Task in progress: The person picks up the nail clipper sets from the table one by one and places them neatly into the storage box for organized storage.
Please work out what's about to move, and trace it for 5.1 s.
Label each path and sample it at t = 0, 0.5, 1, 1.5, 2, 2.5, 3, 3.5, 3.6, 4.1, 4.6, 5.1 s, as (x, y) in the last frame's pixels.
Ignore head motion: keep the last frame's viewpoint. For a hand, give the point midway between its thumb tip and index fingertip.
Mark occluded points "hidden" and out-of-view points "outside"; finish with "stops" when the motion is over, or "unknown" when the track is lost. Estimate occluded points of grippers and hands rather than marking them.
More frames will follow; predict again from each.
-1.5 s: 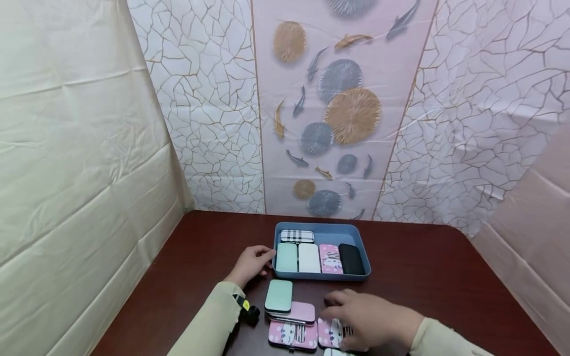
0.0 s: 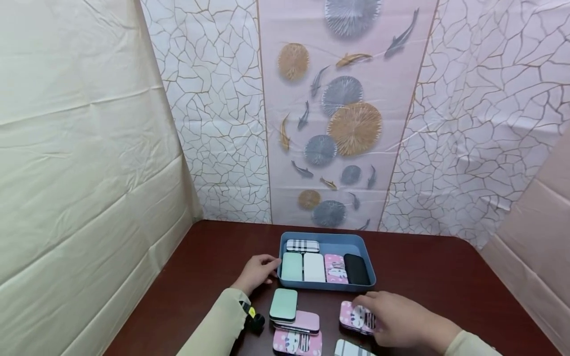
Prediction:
pink cartoon cat nail clipper case: (360, 317) (365, 328) (367, 312) (362, 271) (346, 242) (342, 247) stops
right hand: (366, 320) (369, 329) (379, 315) (376, 273) (358, 246) (353, 244) (353, 244) (349, 247) (349, 247) (350, 250) (349, 253) (314, 283)

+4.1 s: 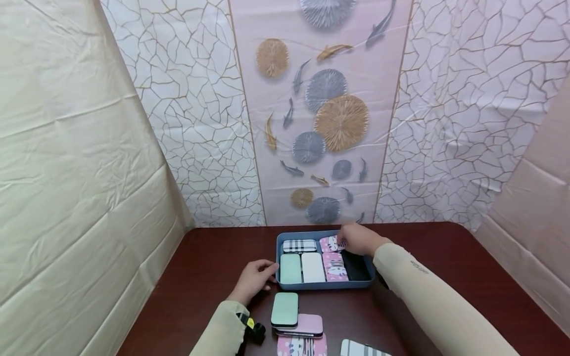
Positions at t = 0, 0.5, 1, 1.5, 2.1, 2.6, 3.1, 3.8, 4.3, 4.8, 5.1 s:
mint green nail clipper case: (285, 310) (285, 310) (285, 310) (284, 311) (281, 312) (280, 312) (292, 249) (296, 248) stops
right hand: (346, 246) (346, 249) (311, 284) (281, 307) (287, 314) (290, 314) (300, 256) (305, 249) (307, 250) unknown

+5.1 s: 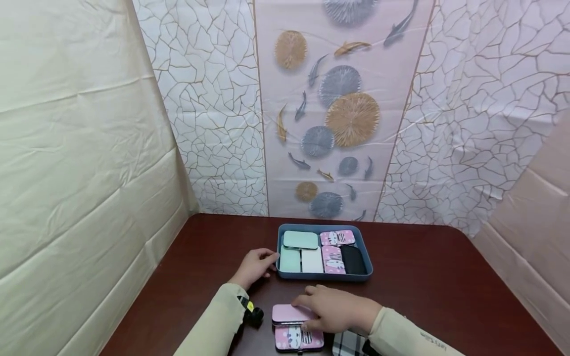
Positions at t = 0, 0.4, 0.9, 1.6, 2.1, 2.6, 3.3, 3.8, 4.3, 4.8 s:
plain pink nail clipper case: (295, 314) (303, 305) (313, 298) (313, 298) (308, 298) (301, 269) (303, 255) (301, 258) stops
right hand: (302, 315) (310, 306) (319, 299) (328, 300) (322, 296) (316, 267) (314, 255) (313, 259) (314, 262) (313, 264)

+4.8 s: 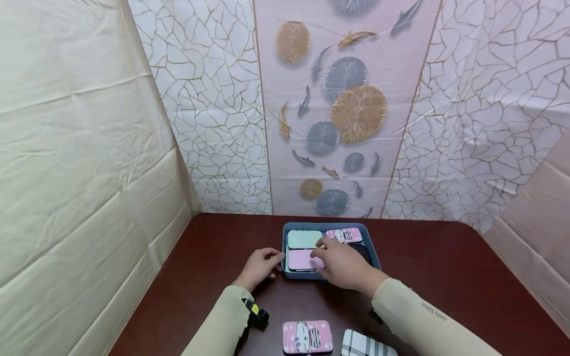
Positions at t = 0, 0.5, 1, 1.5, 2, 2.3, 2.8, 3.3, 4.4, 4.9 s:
pink cartoon cat nail clipper case: (307, 337) (306, 338) (305, 337) (296, 334) (307, 330) (307, 331) (331, 278) (342, 244) stops
right hand: (319, 265) (309, 335) (307, 341) (303, 338) (312, 330) (316, 329) (340, 277) (352, 249) (351, 246) (359, 325)

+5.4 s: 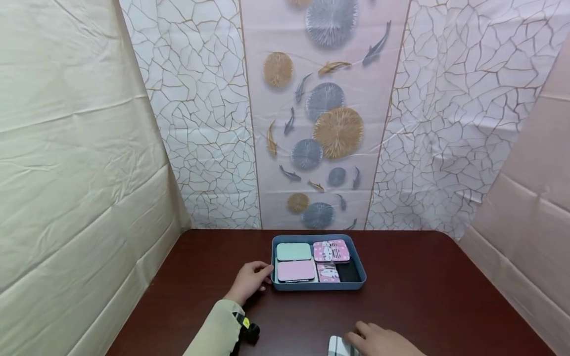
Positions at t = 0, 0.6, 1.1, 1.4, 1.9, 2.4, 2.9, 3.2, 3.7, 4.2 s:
white plaid nail clipper case: (346, 347) (354, 341) (352, 336) (350, 296) (339, 268) (336, 268) stops
right hand: (349, 355) (355, 343) (361, 337) (358, 298) (349, 270) (345, 269) (345, 270) (345, 271) (344, 265) (344, 265)

